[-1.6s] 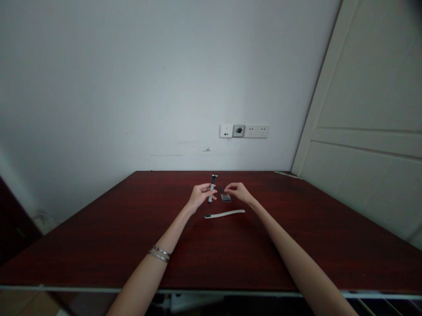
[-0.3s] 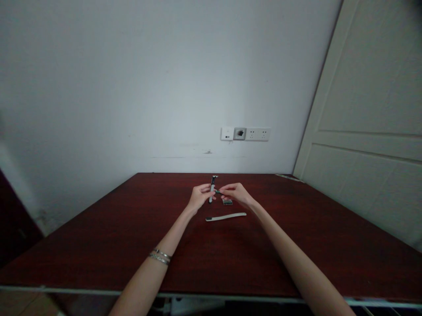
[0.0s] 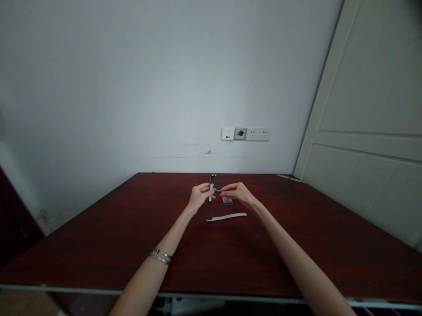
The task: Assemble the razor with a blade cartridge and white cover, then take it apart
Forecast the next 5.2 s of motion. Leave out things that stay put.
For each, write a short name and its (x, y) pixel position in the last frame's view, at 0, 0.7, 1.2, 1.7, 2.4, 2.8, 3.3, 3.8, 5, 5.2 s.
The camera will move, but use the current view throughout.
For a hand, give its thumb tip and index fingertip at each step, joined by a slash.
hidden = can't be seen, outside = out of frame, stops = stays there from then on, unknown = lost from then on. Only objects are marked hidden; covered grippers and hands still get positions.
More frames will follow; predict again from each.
white and black razor handle: (212, 188) (210, 187) (209, 187) (207, 186) (209, 192) (214, 198) stops
left hand: (215, 191)/(214, 186) (215, 189)/(213, 185) (214, 189)/(212, 185) (213, 188)/(211, 184) (214, 200)/(213, 195) (219, 207)/(214, 204) (222, 209)/(216, 208) (221, 207)/(215, 207) (220, 205)/(214, 211) (221, 205)/(214, 213)
right hand: (222, 194)/(221, 191) (220, 192)/(220, 191) (221, 190)/(219, 189) (222, 186)/(220, 186) (222, 184)/(221, 186) (222, 184)/(221, 185) (223, 185)/(220, 185) stops

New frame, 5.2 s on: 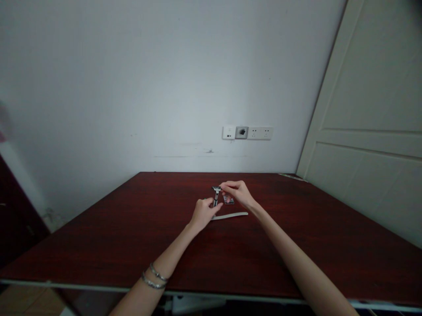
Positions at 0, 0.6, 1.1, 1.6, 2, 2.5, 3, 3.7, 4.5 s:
white and black razor handle: (216, 199) (216, 200) (215, 199) (210, 196) (209, 189) (213, 191) (216, 199) (218, 201) (218, 203)
razor blade cartridge with green strip: (216, 187) (217, 188) (216, 188) (209, 182) (206, 173) (211, 176) (214, 189) stops
left hand: (221, 204)/(214, 212) (221, 204)/(216, 213) (220, 203)/(216, 211) (216, 195)/(215, 190) (212, 184)/(213, 181) (216, 186)/(217, 186) (205, 196)/(204, 191) (203, 206)/(207, 197) (204, 204)/(207, 194)
right hand: (222, 187)/(220, 189) (223, 188)/(220, 191) (222, 188)/(219, 190) (225, 183)/(224, 188) (212, 199)/(216, 204) (213, 202)/(214, 204) (215, 205)/(219, 207) (217, 208)/(221, 206) (225, 196)/(229, 203)

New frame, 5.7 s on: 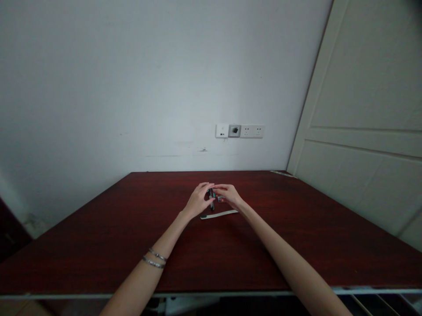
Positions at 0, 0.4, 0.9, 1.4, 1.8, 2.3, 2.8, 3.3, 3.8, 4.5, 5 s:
razor blade cartridge with green strip: (211, 192) (214, 189) (212, 188) (213, 189) (213, 190) (210, 191) (207, 187) (208, 188) (226, 183) (223, 194) (222, 195)
left hand: (214, 198)/(215, 185) (211, 192)/(210, 190) (209, 190)/(210, 188) (212, 194)/(211, 191) (212, 192)/(212, 191) (214, 196)/(214, 197) (208, 188)/(208, 189) (210, 189)/(210, 190) (215, 199)/(213, 194) (222, 202)/(221, 190) (222, 201)/(222, 192)
right hand: (214, 190)/(212, 188) (217, 185)/(217, 183) (215, 187)/(216, 186) (216, 186)/(215, 186) (215, 187)/(214, 186) (212, 190)/(210, 189) (212, 193)/(211, 191) (213, 192)/(211, 191) (231, 186)/(230, 186) (227, 196)/(226, 196) (227, 197)/(225, 197)

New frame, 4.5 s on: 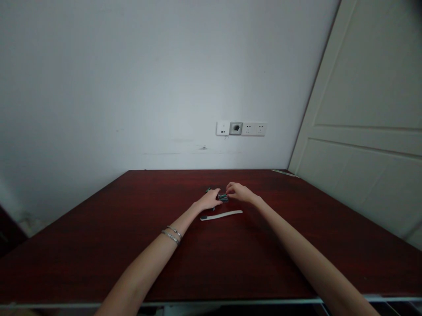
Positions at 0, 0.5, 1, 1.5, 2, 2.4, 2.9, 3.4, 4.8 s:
white and black razor handle: (214, 208) (214, 208) (214, 208) (214, 208) (214, 208) (214, 208) (214, 208) (214, 208) (252, 194)
left hand: (223, 203)/(222, 190) (222, 202)/(222, 192) (223, 202)/(222, 191) (223, 202)/(222, 193) (223, 202)/(222, 195) (223, 202)/(222, 194) (223, 202)/(223, 192) (209, 191)/(212, 189) (205, 193)/(206, 189)
right hand: (228, 196)/(226, 196) (228, 197)/(226, 197) (227, 196)/(225, 197) (224, 197)/(222, 198) (225, 196)/(223, 197) (225, 196)/(223, 198) (227, 193)/(223, 194) (221, 192)/(221, 193) (252, 196)/(256, 200)

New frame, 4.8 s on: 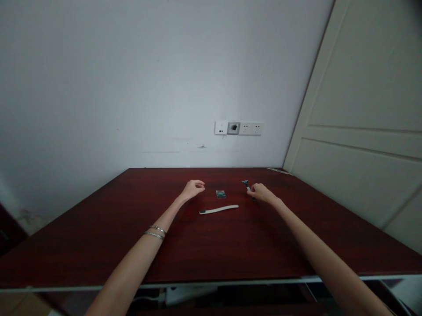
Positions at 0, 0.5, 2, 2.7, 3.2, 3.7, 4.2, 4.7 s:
white and black razor handle: (248, 189) (258, 193) stops
clear plastic cartridge case: (221, 194) (221, 192) (261, 188) (263, 193) stops
white toothbrush with dark bristles: (219, 209) (219, 209) (219, 209) (219, 209) (219, 209) (221, 208) (222, 206) (276, 190)
left hand: (204, 189)/(205, 185) (220, 198)/(222, 187) (223, 196)/(225, 194) (218, 195)/(219, 194) (205, 189)/(206, 185) stops
right hand: (248, 192)/(252, 196) (256, 196)/(261, 199) (267, 194)/(260, 185) (268, 199)/(262, 185) (234, 205)/(229, 202) (230, 210)/(228, 209) (231, 208)/(231, 208) (277, 192)/(279, 193)

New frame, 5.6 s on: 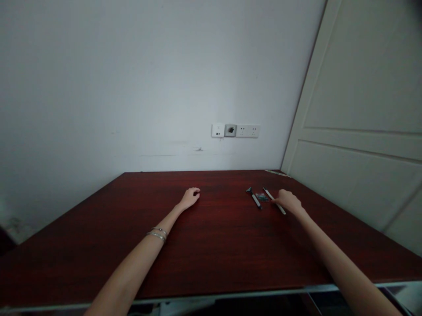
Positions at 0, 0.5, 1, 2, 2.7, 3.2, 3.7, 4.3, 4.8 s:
white and black razor handle: (255, 199) (255, 199) (255, 199) (255, 199) (255, 199) (254, 200) (255, 199) (220, 188) (209, 192)
razor blade cartridge with green strip: (249, 190) (249, 190) (249, 190) (249, 190) (249, 190) (248, 190) (249, 190) (217, 176) (206, 178)
left hand: (199, 194)/(201, 191) (188, 194)/(191, 191) (180, 199)/(183, 195) (181, 201)/(183, 197) (180, 201)/(183, 197) (181, 201)/(183, 197) (180, 201)/(183, 197) (210, 188)/(210, 190) (210, 189)/(209, 196)
right hand: (273, 200)/(278, 199) (240, 185)/(243, 189) (212, 199)/(212, 196) (216, 201)/(214, 198) (254, 197)/(260, 200) (255, 203)/(260, 203) (255, 201)/(261, 205) (222, 193)/(224, 199) (210, 199)/(213, 204)

